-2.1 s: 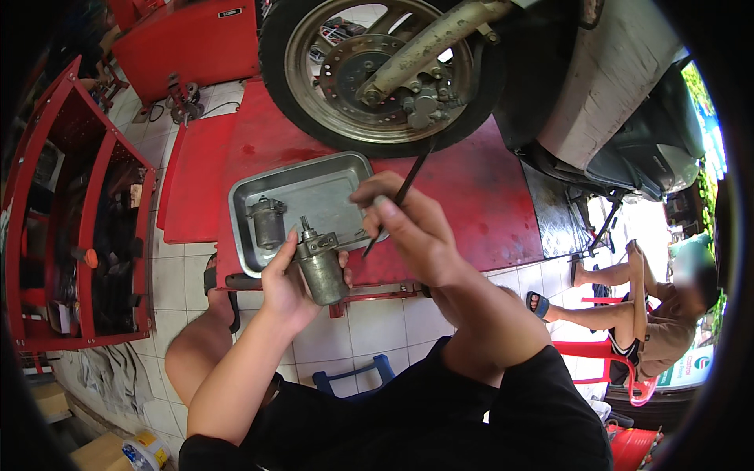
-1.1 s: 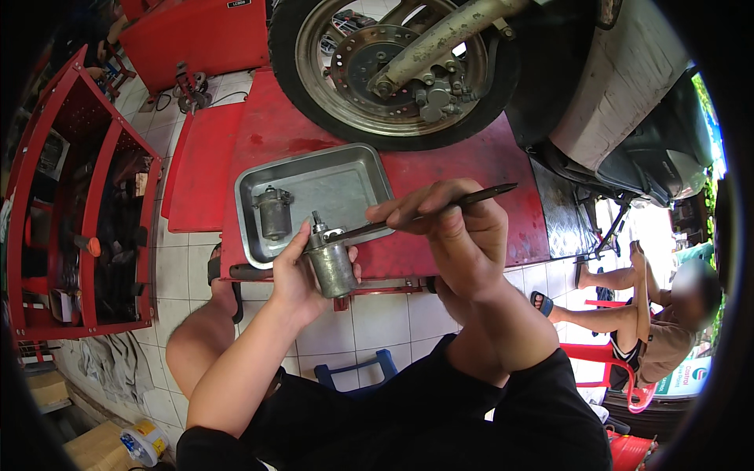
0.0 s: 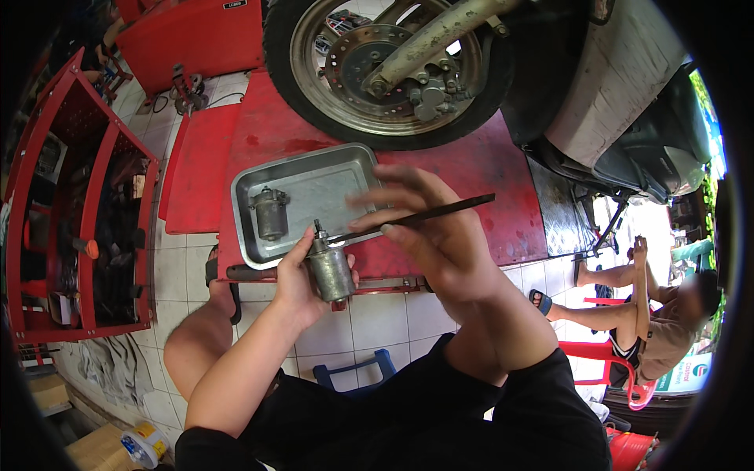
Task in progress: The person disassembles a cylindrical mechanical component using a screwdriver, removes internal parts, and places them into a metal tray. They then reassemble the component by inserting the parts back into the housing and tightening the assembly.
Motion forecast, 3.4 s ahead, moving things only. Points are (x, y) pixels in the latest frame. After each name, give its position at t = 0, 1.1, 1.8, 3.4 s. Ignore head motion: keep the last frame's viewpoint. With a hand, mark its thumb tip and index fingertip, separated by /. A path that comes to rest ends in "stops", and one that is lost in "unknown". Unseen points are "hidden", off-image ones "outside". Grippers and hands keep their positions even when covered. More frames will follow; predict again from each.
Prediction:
cylindrical metal starter motor: (329, 267) (323, 270) (298, 258) (328, 259)
black T-handle screwdriver: (412, 219) (411, 215) (376, 202) (407, 191)
left hand: (307, 225)/(339, 242) (297, 227)/(334, 241) (269, 220)/(310, 234) (304, 218)/(341, 230)
right hand: (386, 229)/(379, 187) (377, 231)/(372, 222) (366, 211)/(367, 210) (357, 219)/(356, 208)

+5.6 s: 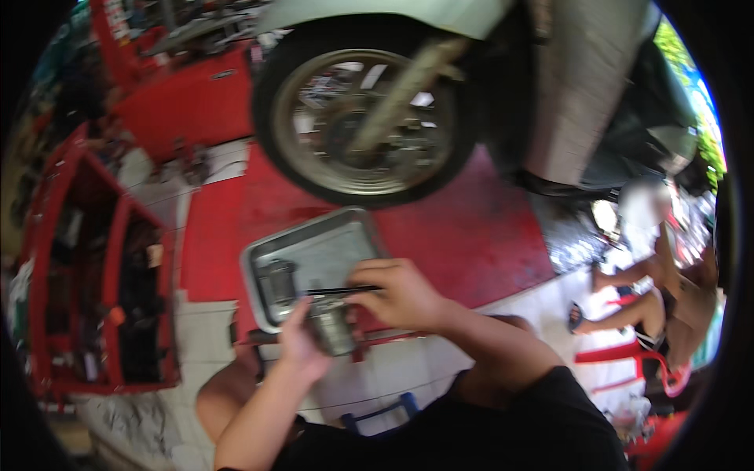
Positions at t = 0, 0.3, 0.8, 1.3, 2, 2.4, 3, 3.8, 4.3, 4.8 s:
black T-handle screwdriver: (350, 290) (343, 290) (346, 293) (344, 292) (344, 303) (347, 302) (343, 310) (411, 279) (408, 288) (393, 270)
right hand: (353, 302)/(349, 288) (347, 301)/(345, 291) (347, 308)/(346, 293) (342, 306)/(342, 294) (343, 315)/(345, 297) (341, 320)/(346, 298) (347, 314)/(344, 291) (402, 283)/(404, 270) (387, 291)/(387, 285) (365, 285)/(366, 257)

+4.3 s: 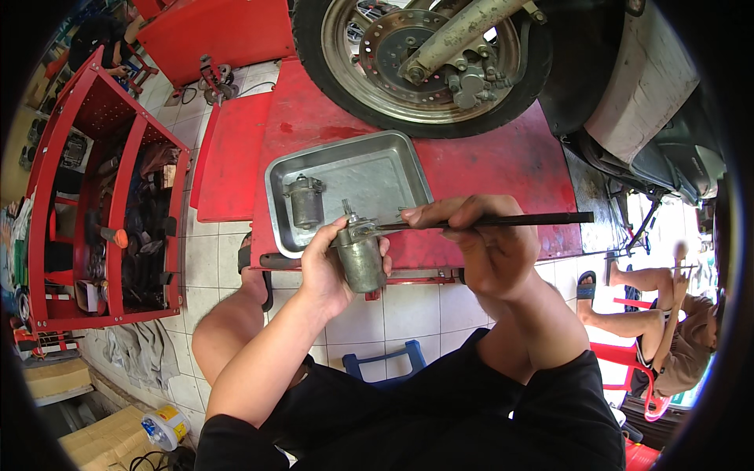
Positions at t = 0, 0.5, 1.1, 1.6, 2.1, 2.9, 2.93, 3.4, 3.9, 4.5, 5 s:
black T-handle screwdriver: (477, 221) (461, 198) (452, 206) (413, 203) (403, 198) (398, 225) (397, 228) (430, 199) (449, 197) (467, 215) (464, 209)
left hand: (337, 216)/(379, 224) (345, 220)/(377, 234) (345, 222)/(378, 233) (340, 222)/(376, 233) (341, 222)/(377, 234) (329, 216)/(362, 227) (328, 216)/(361, 227) (338, 217)/(370, 225) (337, 216)/(373, 223) (342, 215)/(377, 224) (348, 222)/(382, 235)
right hand: (450, 221)/(456, 213) (425, 210)/(433, 177) (413, 229)/(420, 208) (394, 222)/(397, 199) (392, 230)/(392, 212) (383, 239)/(383, 232) (381, 240)/(381, 234) (392, 219)/(388, 216) (397, 219)/(394, 213) (435, 216)/(423, 189) (422, 227)/(415, 222)

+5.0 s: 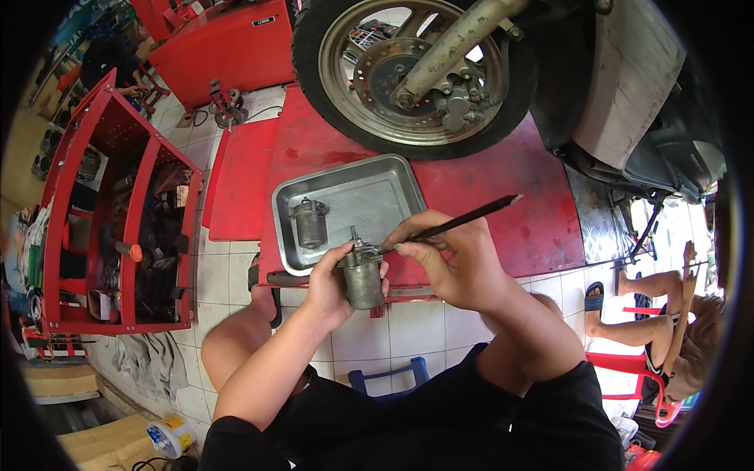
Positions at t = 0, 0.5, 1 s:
cylindrical metal starter motor: (363, 276) (351, 260) (342, 242)
black T-handle screwdriver: (445, 226) (455, 191) (363, 235)
left hand: (345, 242)/(377, 253) (316, 227)/(364, 235) (289, 223)/(348, 213)
right hand: (407, 245)/(400, 240) (435, 208)/(427, 206) (354, 278)/(381, 229)

